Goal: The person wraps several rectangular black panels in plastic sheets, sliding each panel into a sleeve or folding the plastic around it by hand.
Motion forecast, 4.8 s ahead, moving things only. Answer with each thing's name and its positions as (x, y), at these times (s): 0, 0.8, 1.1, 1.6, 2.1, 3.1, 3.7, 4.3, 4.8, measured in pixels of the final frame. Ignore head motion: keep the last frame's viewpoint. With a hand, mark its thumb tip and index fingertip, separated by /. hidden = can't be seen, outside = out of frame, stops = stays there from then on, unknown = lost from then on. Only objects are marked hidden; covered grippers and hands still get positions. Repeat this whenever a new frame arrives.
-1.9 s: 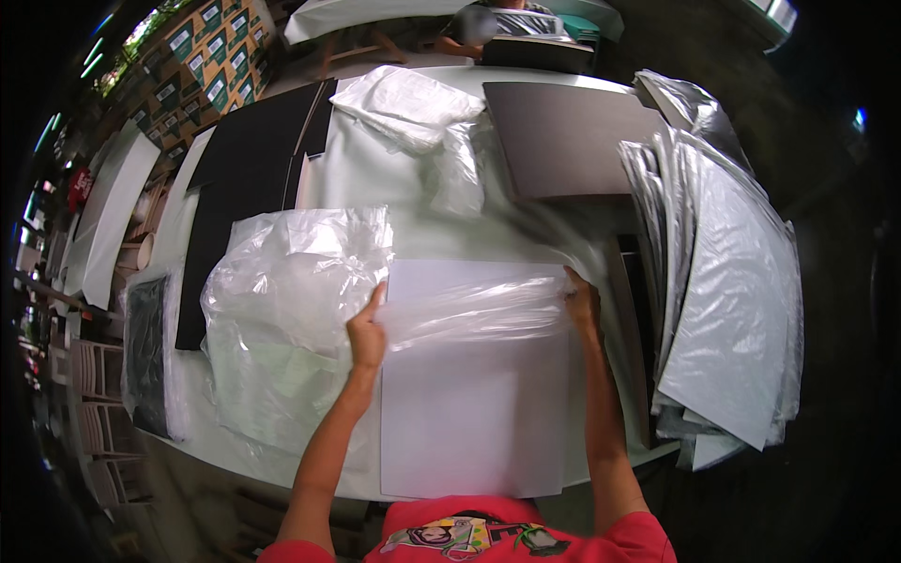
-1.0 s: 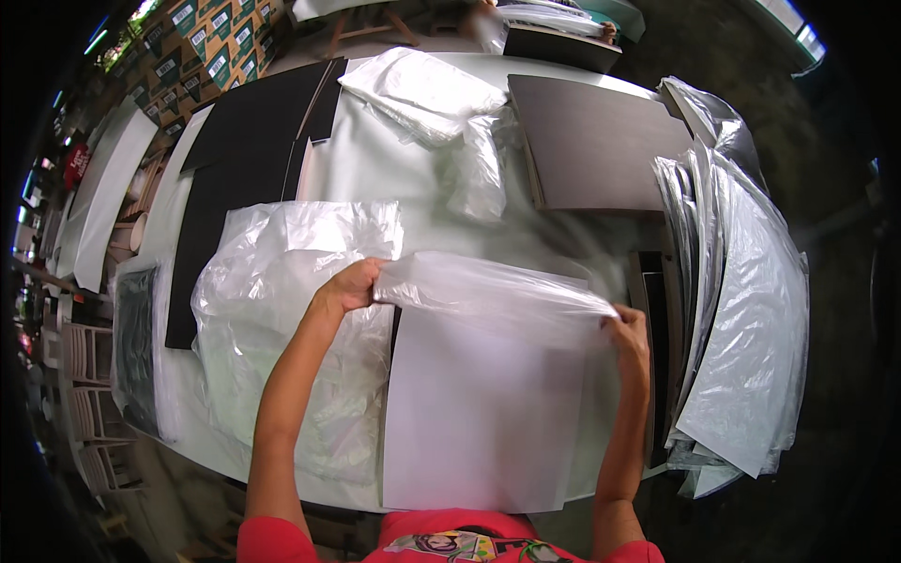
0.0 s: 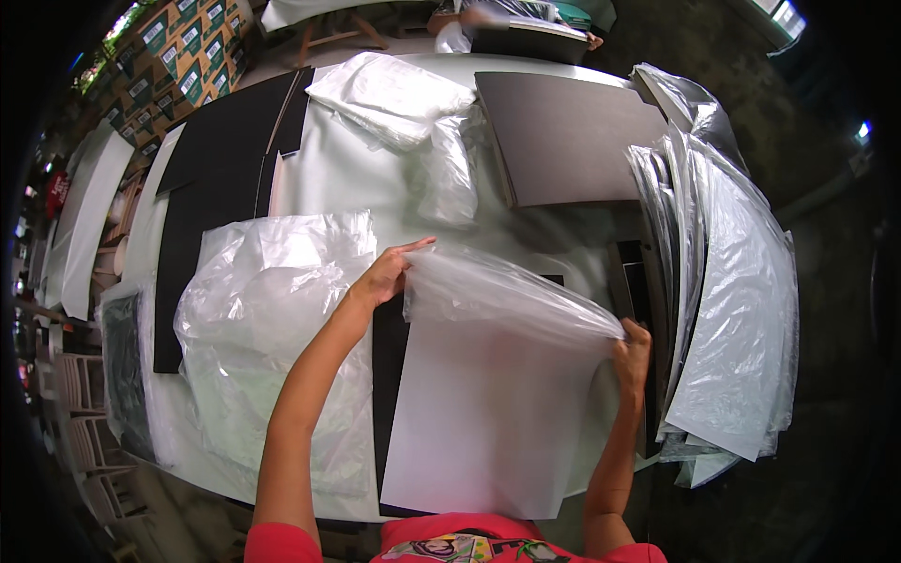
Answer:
white-faced black panel: (493, 397) (489, 408) (472, 420) (475, 393) (473, 395) (491, 408) (495, 431) (555, 506) (715, 360)
clear plastic sleeve: (507, 298) (500, 318) (479, 328) (481, 317) (474, 323) (489, 389) (494, 423) (548, 487) (717, 343)
left hand: (418, 268)/(439, 240) (389, 280)/(423, 271) (350, 302)/(389, 284) (359, 334)/(378, 327) (404, 410)/(385, 378) (375, 475)/(365, 454) (387, 523)/(378, 504) outside outside
right hand: (617, 338)/(617, 336) (626, 364)/(628, 341) (601, 364)/(598, 356) (598, 323)/(588, 305) (603, 334)/(596, 331) (576, 436)/(583, 423) (570, 519)/(572, 515) (559, 543)/(559, 542) (768, 449)/(774, 437)

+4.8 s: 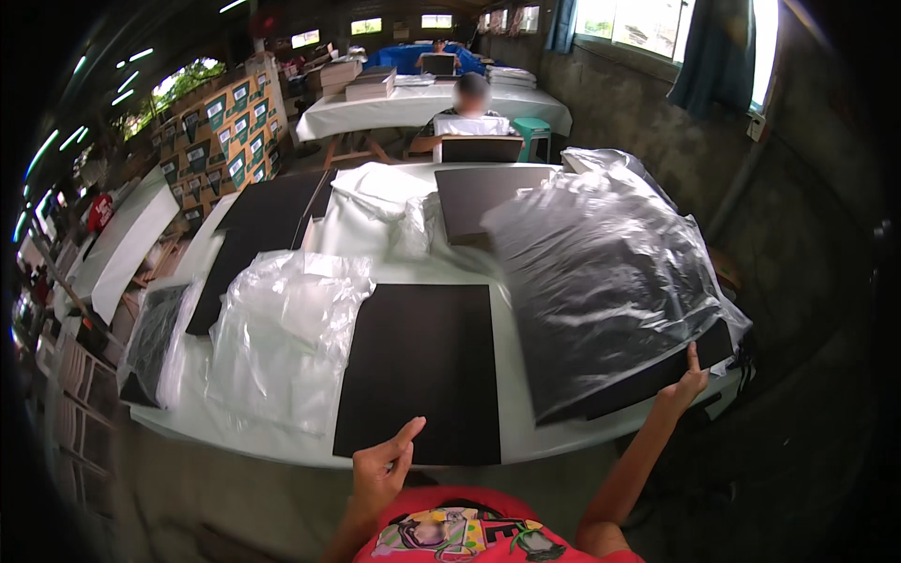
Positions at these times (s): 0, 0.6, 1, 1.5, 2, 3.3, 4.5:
white-faced black panel: (612, 303) (646, 277) (626, 273) stops
clear plastic sleeve: (612, 293) (644, 271) (626, 267) stops
clear plastic sleeve: (289, 338) (289, 338) (296, 322) (318, 326) (315, 365) (341, 331) (307, 390)
left hand: (411, 445)/(419, 421) (353, 350)/(327, 311) (320, 299)/(317, 300) (314, 399)/(318, 366) (305, 323)/(282, 297) (270, 305)/(285, 300) (310, 395)/(317, 371)
right hand: (693, 344)/(703, 340) (718, 361)/(727, 364) (546, 308)/(550, 297) (371, 275)/(353, 294) (321, 333)/(347, 314) (314, 308)/(317, 300) (306, 382)/(286, 372)

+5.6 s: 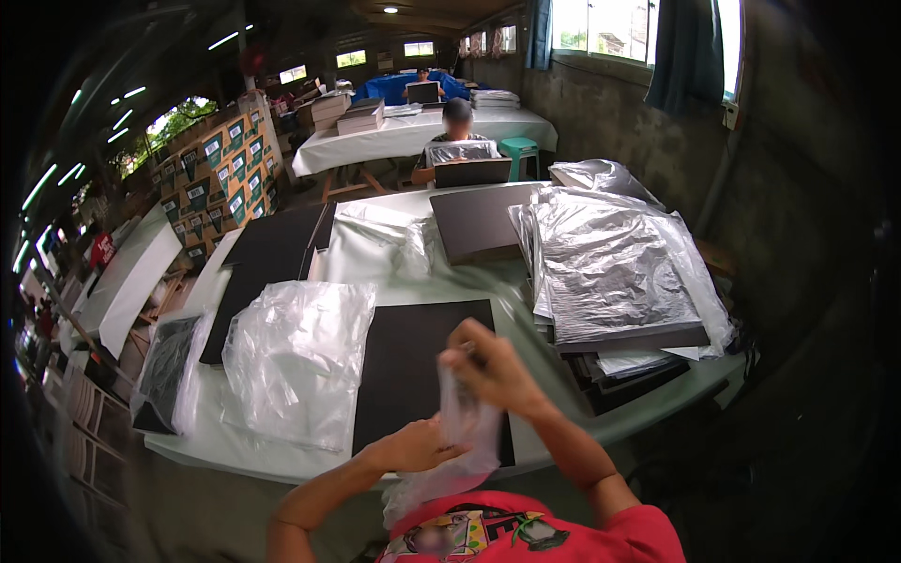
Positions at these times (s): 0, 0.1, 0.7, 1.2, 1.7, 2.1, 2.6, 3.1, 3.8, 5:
black panel with white back: (422, 380) (422, 380) (422, 380) (422, 380) (422, 380) (422, 380) (422, 380) (422, 380) (422, 380) (421, 360)
clear plastic sleeve: (458, 443) (449, 450) (349, 456) (380, 463) (365, 429) (441, 348) (360, 345) (420, 343) (426, 327) (413, 302)
left hand: (461, 454)/(461, 431) (396, 444)/(438, 444) (250, 412)/(276, 387) (260, 422)/(279, 387) (291, 410)/(315, 379) (321, 421)/(349, 411) (260, 335)/(277, 326) (341, 344)/(347, 321) (361, 329)/(363, 305) (342, 305)/(353, 290)
right hand: (450, 367)/(462, 356) (506, 442)/(496, 430) (512, 491)/(494, 497) (542, 479)/(500, 480) (499, 452)/(483, 446) (547, 274)/(532, 258) (497, 345)/(471, 339) (496, 341)/(496, 320) (496, 323)/(495, 308) (489, 293)/(486, 290)

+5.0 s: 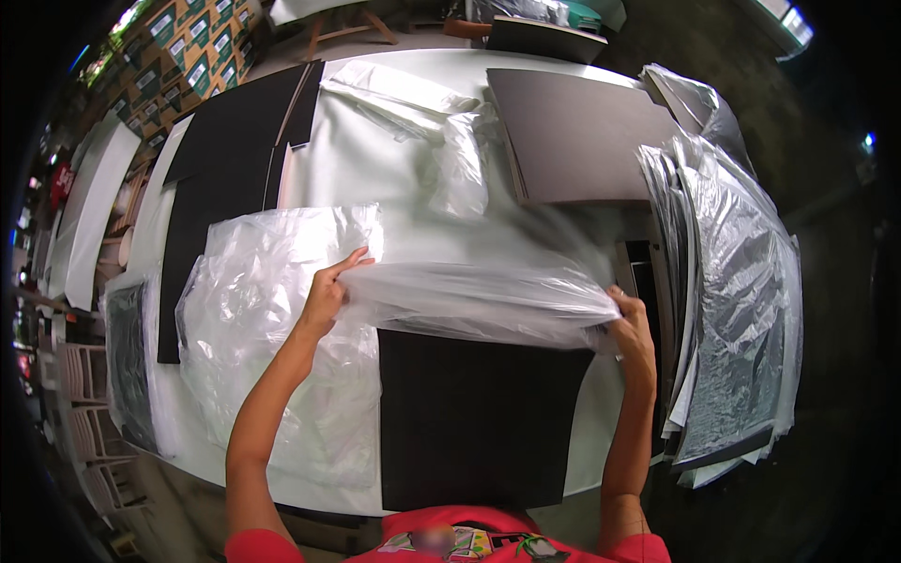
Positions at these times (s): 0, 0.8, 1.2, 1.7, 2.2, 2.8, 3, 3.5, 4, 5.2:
black panel with white back: (481, 391) (480, 385) (487, 382) (495, 385) (493, 381) (459, 389) (478, 398) (524, 465) (683, 307) (740, 332)
clear plastic sleeve: (479, 303) (489, 296) (494, 291) (514, 289) (504, 301) (459, 383) (478, 399) (520, 462) (680, 297) (740, 324)
clear plastic sleeve: hidden hidden hidden hidden hidden (282, 348) (282, 348) (282, 348) (282, 348) (346, 328)
left hand: (349, 285)/(366, 253) (358, 293)/(387, 292) (366, 322)/(388, 320) (435, 330)/(409, 289) (372, 318)/(363, 299) (356, 476)/(342, 452) (379, 505)/(366, 489) outside/(435, 544) (466, 536)/(469, 535) (217, 473)/(186, 394)
right hand: (602, 313)/(598, 303) (619, 312)/(607, 299) (607, 305)/(615, 298) (625, 314)/(624, 308) (617, 327)/(628, 314) (566, 484)/(570, 473) (575, 497)/(578, 488) (501, 553)/(489, 538) (791, 444)/(797, 431) (443, 430)/(429, 416)

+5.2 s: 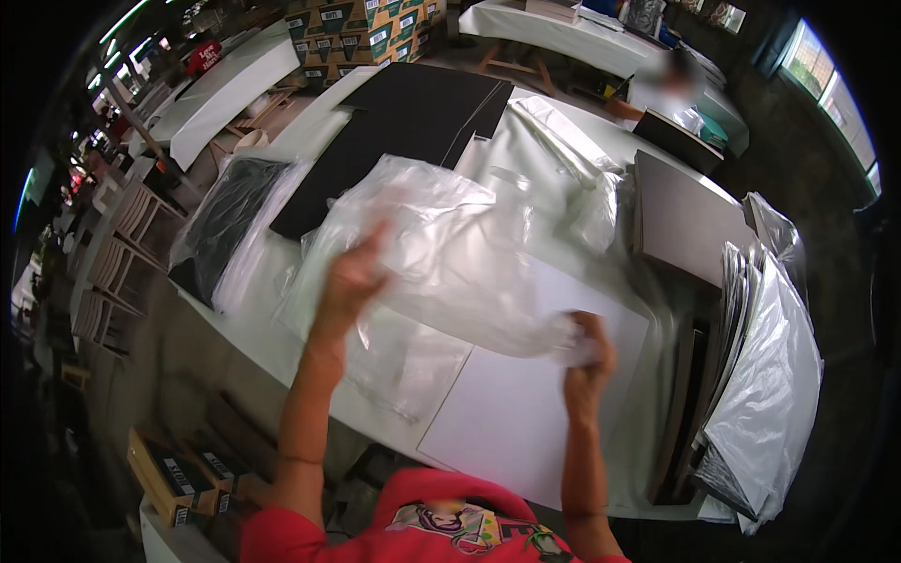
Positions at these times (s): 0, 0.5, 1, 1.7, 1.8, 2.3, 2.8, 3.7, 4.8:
clear plastic sleeve: (472, 281) (538, 396) (545, 434) (537, 410) (553, 419) (557, 372) (561, 418) (593, 405) (612, 417)
left hand: (391, 278)/(395, 216) (466, 325)/(492, 321) (535, 374)/(535, 319) (460, 399)/(464, 377) (429, 393)/(444, 341) (559, 417)/(578, 391) (511, 412)/(523, 373) (572, 415)/(580, 391) (624, 476)/(644, 428)
right hand: (573, 336)/(571, 319) (629, 468)/(642, 457) (571, 416)/(568, 409) (629, 440)/(641, 419) (635, 442)/(646, 420) (606, 463)/(619, 425) (636, 467)/(641, 464) (649, 435)/(643, 430) (639, 507)/(642, 503)

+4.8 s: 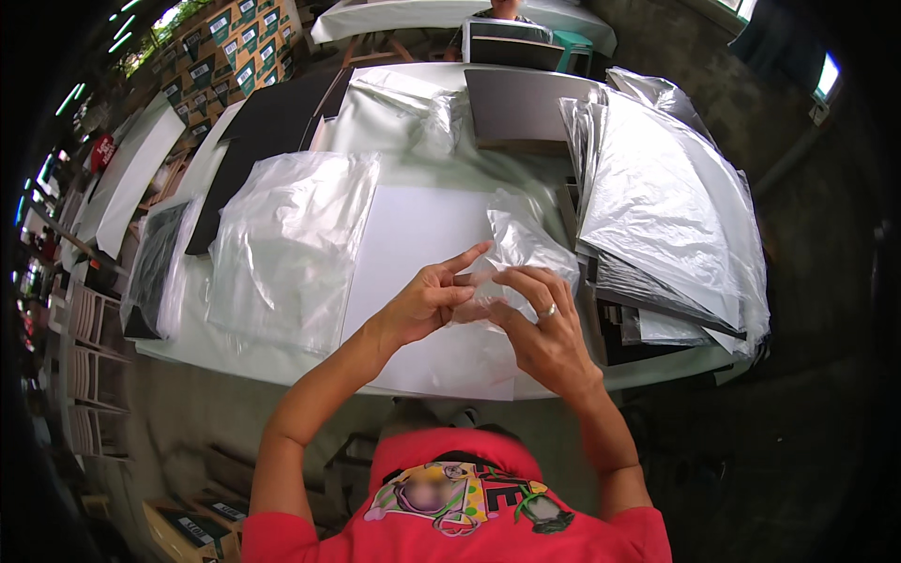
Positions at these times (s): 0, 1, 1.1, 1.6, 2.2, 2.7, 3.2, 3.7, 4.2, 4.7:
clear plastic sleeve: (510, 289) (468, 277) (437, 276) (311, 249) (355, 209) (355, 216) (433, 263) (431, 236) (433, 200) (442, 197)
white-faced panel: (422, 281) (422, 281) (422, 281) (422, 281) (422, 281) (422, 281) (422, 281) (422, 281) (430, 263) (428, 266)
left hand: (475, 294)/(488, 249) (462, 295)/(445, 298) (392, 238)/(391, 274) (249, 187)/(252, 163) (252, 140)/(276, 111) (289, 214)/(320, 200) (345, 233)/(360, 227) (341, 235)/(350, 200) (346, 207)/(355, 174) (364, 195)/(378, 200)
right hand: (512, 323)/(500, 309) (461, 173)/(477, 174) (461, 259)/(468, 261) (450, 275)/(440, 300) (456, 266)/(438, 269) (493, 245)/(481, 240) (544, 262)/(532, 250) (527, 236)/(525, 219) (536, 209)/(531, 197) (522, 200)/(519, 199)

